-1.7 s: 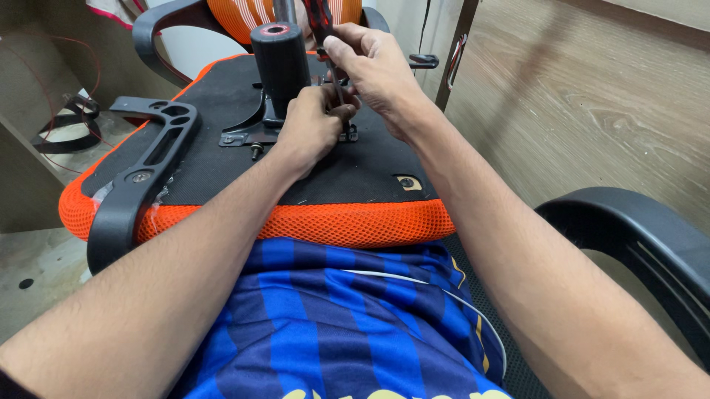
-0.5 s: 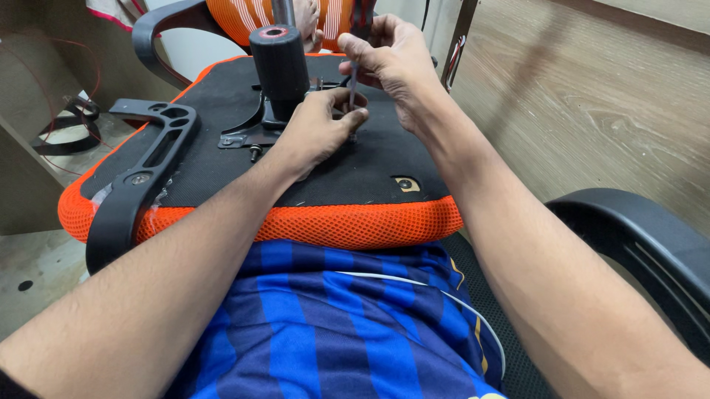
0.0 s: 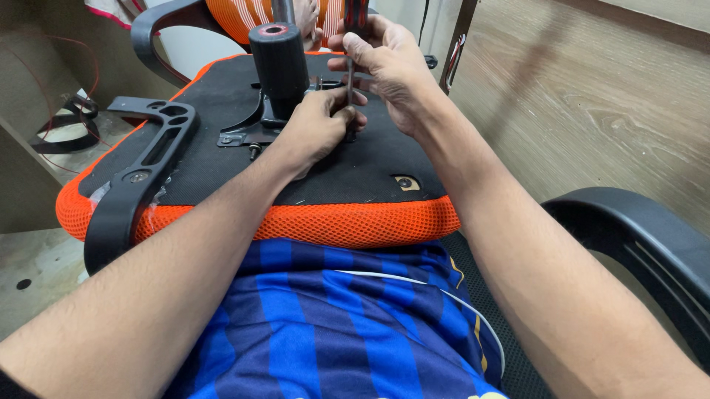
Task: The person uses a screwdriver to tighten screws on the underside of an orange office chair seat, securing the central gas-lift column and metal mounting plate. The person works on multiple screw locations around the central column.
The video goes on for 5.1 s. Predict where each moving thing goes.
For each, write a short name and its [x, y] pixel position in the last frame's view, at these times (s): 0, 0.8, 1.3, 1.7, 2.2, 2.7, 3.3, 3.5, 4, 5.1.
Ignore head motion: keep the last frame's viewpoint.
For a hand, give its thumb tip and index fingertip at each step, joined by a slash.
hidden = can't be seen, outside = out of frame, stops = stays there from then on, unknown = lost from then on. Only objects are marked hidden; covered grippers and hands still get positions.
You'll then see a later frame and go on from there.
red and black screwdriver: [353, 42] [345, 43] [347, 46] [333, 50] [339, 49] [337, 50] [330, 49] [335, 51] [333, 52] [344, 52]
right hand: [347, 35]/[341, 26] [336, 37]/[324, 32] [332, 44]/[339, 36] [323, 52]/[337, 37] [328, 51]/[338, 34] [321, 56]/[332, 45] [324, 56]/[323, 42] [328, 55]/[326, 41] [325, 55]/[326, 39] [327, 64]/[343, 51]

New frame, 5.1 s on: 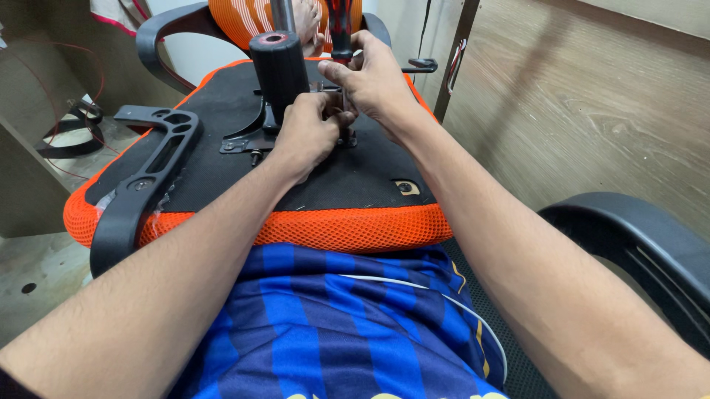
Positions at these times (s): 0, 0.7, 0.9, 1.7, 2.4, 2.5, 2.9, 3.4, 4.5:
red and black screwdriver: [342, 57] [331, 56] [329, 56] [361, 55] [329, 54] [328, 56] [354, 57] [354, 54] [338, 55]
right hand: [326, 68]/[341, 56] [334, 80]/[336, 77] [337, 78]/[331, 76] [342, 57]/[360, 39] [333, 63]/[335, 44] [338, 58]/[330, 44] [336, 61]/[358, 50] [343, 59]/[357, 51] [327, 58]/[338, 46]

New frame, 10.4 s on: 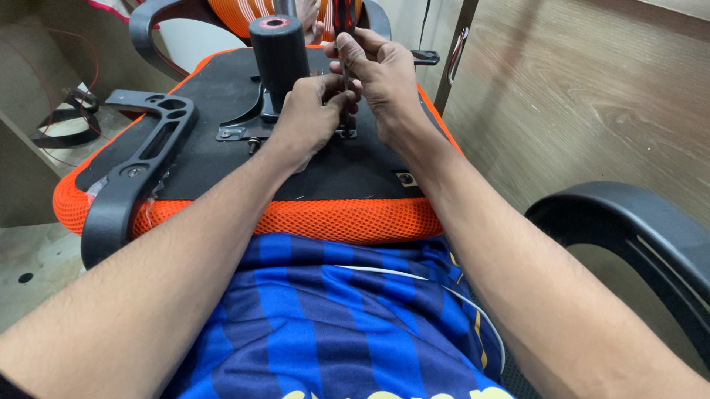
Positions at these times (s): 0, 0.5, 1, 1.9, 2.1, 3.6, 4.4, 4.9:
red and black screwdriver: [344, 39] [344, 37] [347, 36] [434, 76] [427, 73] [416, 77] [416, 76] [404, 81]
left hand: [353, 94]/[360, 94] [353, 91]/[363, 96] [352, 87]/[361, 95] [395, 150]/[409, 150] [393, 148]/[409, 150] [408, 160]/[411, 156] [409, 156]/[417, 157] [408, 154]/[411, 153]
right hand: [343, 37]/[331, 37] [347, 30]/[328, 39] [342, 35]/[330, 42] [451, 42]/[423, 42] [447, 39]/[418, 40] [417, 31]/[404, 40] [425, 4]/[401, 57] [416, 35]/[392, 30]

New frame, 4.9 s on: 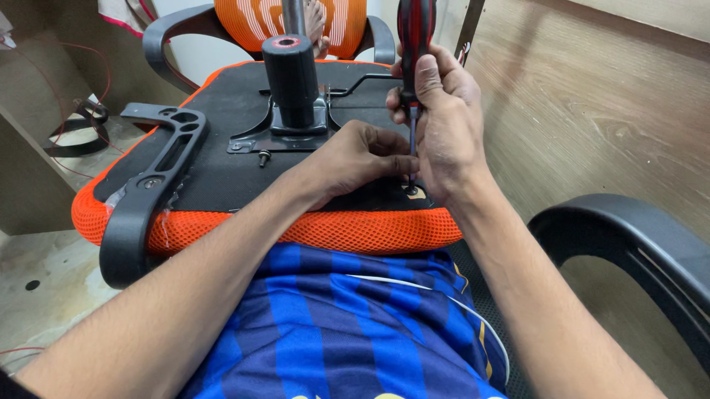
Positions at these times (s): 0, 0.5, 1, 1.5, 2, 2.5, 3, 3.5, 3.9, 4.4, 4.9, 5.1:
red and black screwdriver: [412, 96] [419, 95] [413, 93] [425, 92] [417, 92] [417, 92] [429, 91] [441, 92] [442, 92] [408, 96] [415, 93] [423, 91]
left hand: [415, 166]/[418, 165] [418, 169]/[419, 169] [416, 172]/[413, 170] [417, 175]/[413, 173] [418, 177]/[412, 174] [416, 175]/[411, 173] [417, 175]/[412, 175] [419, 176]/[416, 171] [417, 177]/[415, 174] [418, 181]/[415, 179] [415, 182]/[417, 178] [414, 181]/[405, 178]
right hand: [424, 54]/[401, 48] [423, 70]/[416, 59] [421, 84]/[411, 74] [424, 88]/[416, 82] [435, 81]/[407, 85] [434, 84]/[410, 82] [424, 87]/[406, 81] [429, 84]/[419, 85] [449, 89]/[435, 75] [424, 94]/[410, 79] [428, 92]/[418, 74] [413, 95]/[422, 79]

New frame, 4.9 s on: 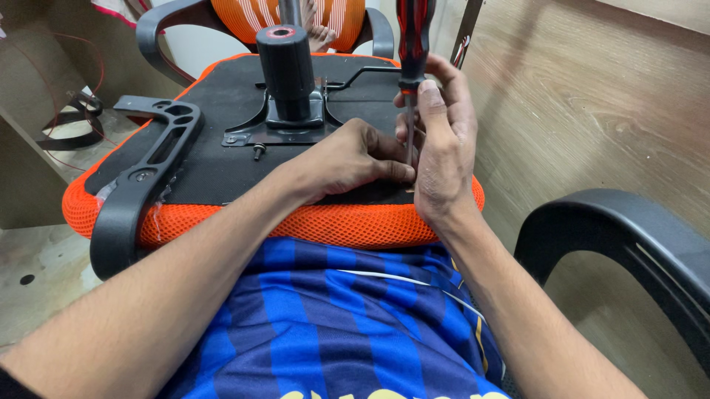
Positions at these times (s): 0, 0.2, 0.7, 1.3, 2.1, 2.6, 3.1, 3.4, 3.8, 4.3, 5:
red and black screwdriver: [410, 85] [419, 84] [423, 81] [431, 83] [414, 81] [440, 81] [432, 81] [417, 80] [410, 75] [428, 72] [427, 72]
left hand: [411, 176]/[412, 173] [409, 176]/[401, 173] [409, 173]/[404, 170] [411, 173]/[411, 165] [414, 170]/[408, 171] [413, 168]/[409, 164] [414, 168]/[412, 165] [413, 166]/[413, 162] stops
right hand: [423, 84]/[414, 66] [409, 87]/[418, 72] [409, 85]/[416, 64] [414, 81]/[409, 69] [418, 85]/[417, 67] [431, 85]/[441, 67] [426, 84]/[429, 68] [427, 85]/[418, 68] [413, 74]/[405, 47] [422, 71]/[432, 45] [430, 69]/[419, 53]

